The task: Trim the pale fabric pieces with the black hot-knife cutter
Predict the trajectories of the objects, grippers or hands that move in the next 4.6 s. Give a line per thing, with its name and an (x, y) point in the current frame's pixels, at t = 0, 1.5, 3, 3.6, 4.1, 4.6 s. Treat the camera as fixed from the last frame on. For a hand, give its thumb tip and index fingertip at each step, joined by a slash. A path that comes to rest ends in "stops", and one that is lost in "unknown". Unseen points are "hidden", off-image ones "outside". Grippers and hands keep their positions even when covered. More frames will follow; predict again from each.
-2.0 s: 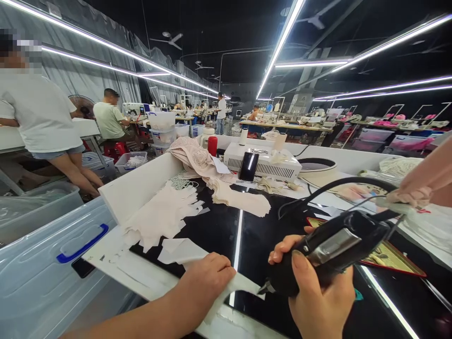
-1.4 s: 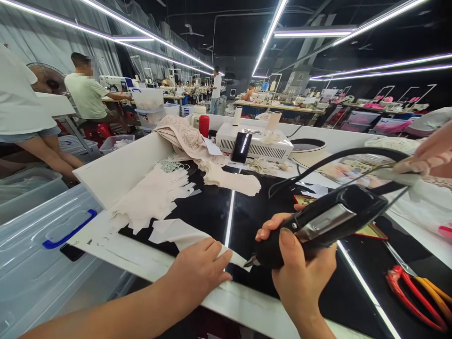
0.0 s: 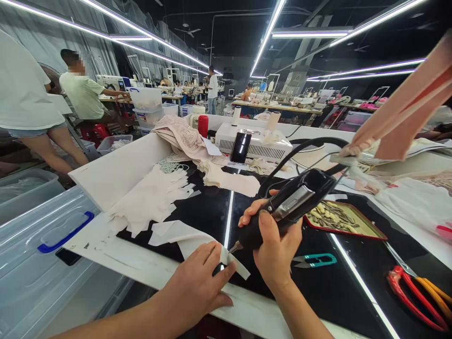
black hot-knife cutter: (286, 207) (274, 203) (293, 214) (313, 224) (330, 223) (324, 222)
pale fabric piece: (198, 243) (197, 240) (214, 242) (225, 244) (221, 239) (219, 237)
left hand: (226, 309)/(233, 264) (221, 300)/(226, 263) (205, 250)/(211, 249) (223, 254)/(219, 250) (228, 259)/(234, 269) (240, 267)/(244, 271)
right hand: (258, 208)/(271, 197) (247, 204)/(262, 194) (268, 211)/(274, 202) (284, 221)/(290, 209) (295, 223)/(304, 208) (286, 222)/(298, 209)

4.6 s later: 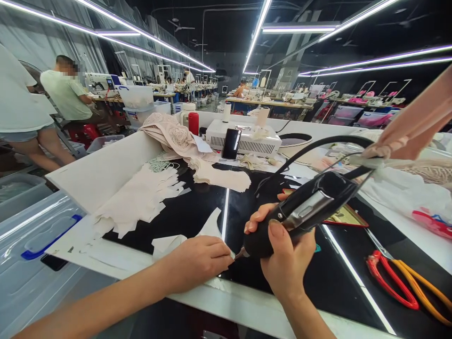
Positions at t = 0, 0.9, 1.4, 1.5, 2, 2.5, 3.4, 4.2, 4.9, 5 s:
black hot-knife cutter: (300, 213) (305, 207) (296, 213) (295, 211) (285, 201) (276, 197) (279, 202) (277, 196) (269, 193) (270, 194)
pale fabric piece: (208, 234) (207, 237) (210, 236) (210, 235) (209, 233) (209, 235) (209, 242) (210, 243) stops
left hand: (228, 262)/(232, 265) (225, 273)/(233, 261) (218, 271)/(230, 260) (218, 271)/(230, 260) (217, 270)/(230, 260) (219, 272)/(230, 261) (219, 264)/(223, 257) (214, 262)/(221, 254) (214, 263)/(221, 253) (215, 269)/(223, 256)
right hand: (266, 215)/(278, 201) (268, 212)/(281, 199) (261, 217)/(275, 202) (262, 214)/(275, 201) (254, 204)/(264, 203) (248, 200)/(258, 198) (247, 206)/(260, 201) (246, 199)/(257, 198) (243, 195)/(253, 195) (245, 197)/(255, 195)

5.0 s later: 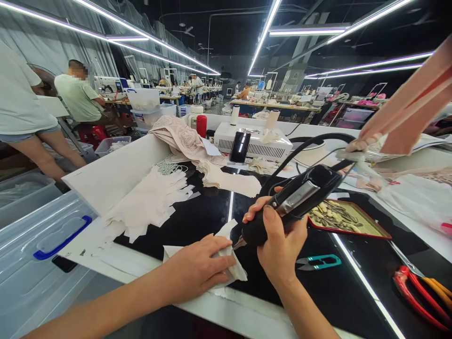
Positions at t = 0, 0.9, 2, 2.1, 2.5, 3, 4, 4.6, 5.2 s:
black hot-knife cutter: (292, 202) (325, 212) (317, 209) (311, 206) (296, 202) (287, 194) (319, 190) hidden hidden
pale fabric piece: (225, 252) (210, 276) (211, 276) (211, 276) (212, 277) (213, 276) (211, 274) (213, 276) (222, 257)
left hand: (228, 278)/(236, 264) (211, 239)/(231, 247) (208, 246)/(231, 258) (208, 245)/(232, 258) (208, 246)/(233, 258) (210, 246)/(233, 259) (208, 239)/(233, 247) (237, 259)/(236, 261) (230, 239)/(232, 228)
right hand: (264, 204)/(273, 203) (269, 218)/(284, 205) (272, 211)/(284, 204) (269, 208)/(280, 204) (265, 204)/(275, 202) (263, 197)/(275, 195) (269, 192)/(282, 194) (347, 229)/(395, 221) (225, 247)/(219, 251)

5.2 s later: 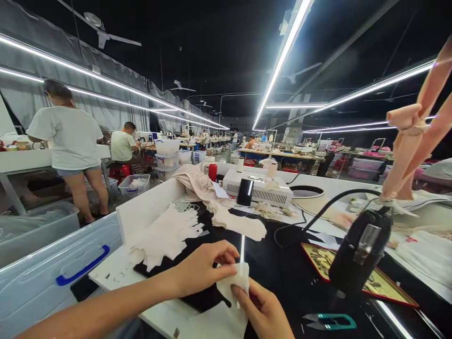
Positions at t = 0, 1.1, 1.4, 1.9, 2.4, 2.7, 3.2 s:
pale fabric piece: (230, 297) (207, 292) (204, 297) (204, 292) (204, 277) (202, 267) (232, 221)
left hand: (237, 274)/(238, 265) (215, 269)/(207, 272) (211, 262)/(202, 269) (200, 254)/(189, 257) (192, 244)/(181, 251) (189, 240)/(175, 248) (210, 205)/(204, 212)
right hand: (232, 286)/(227, 295) (215, 306)/(224, 308) (212, 329)/(228, 325) (222, 328)/(229, 333) (226, 291)/(237, 300) (228, 269)/(236, 277) (252, 224)/(252, 231)

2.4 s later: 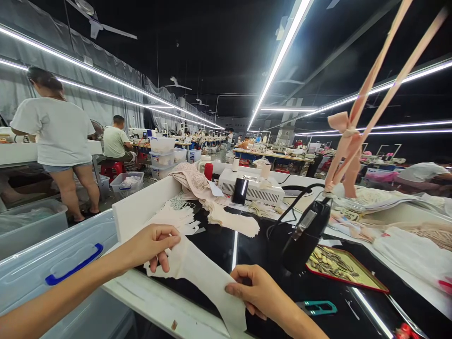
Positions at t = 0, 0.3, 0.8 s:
pale fabric piece: (201, 271) (199, 263) (228, 219)
left hand: (190, 240)/(179, 248) (187, 237)/(172, 244) (207, 203)/(201, 210)
right hand: (222, 284)/(232, 292) (224, 264)/(231, 271) (246, 221)/(246, 228)

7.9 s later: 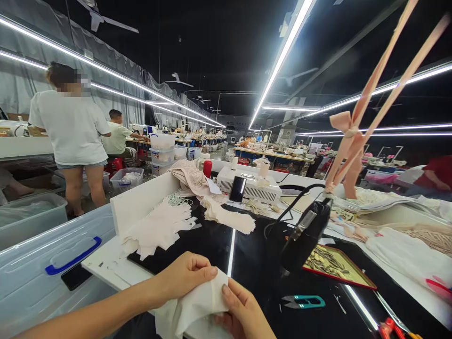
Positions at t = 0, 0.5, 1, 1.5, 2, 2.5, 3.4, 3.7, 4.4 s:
black hot-knife cutter: (307, 233) (307, 233) (307, 233) (307, 233) (307, 233) (307, 233) (275, 213) (267, 205) (263, 207)
pale fabric piece: (201, 301) (205, 296) (212, 240) (210, 266) (219, 267) (221, 274) (229, 293) (227, 299) (223, 299)
left hand: (224, 269)/(202, 284) (212, 281)/(192, 290) (186, 236)/(183, 244) (206, 259)/(205, 266) (218, 272)/(223, 273) (221, 276)/(226, 276) (235, 297)/(239, 296) (237, 282)/(242, 291) (233, 284)/(238, 300)
right hand: (223, 287)/(207, 282) (232, 263)/(222, 268) (238, 238)/(235, 238) (239, 256)/(231, 260) (244, 278)/(237, 284) (315, 273)/(311, 277) (264, 220)/(276, 218) (259, 211)/(276, 214) (263, 220)/(278, 209)

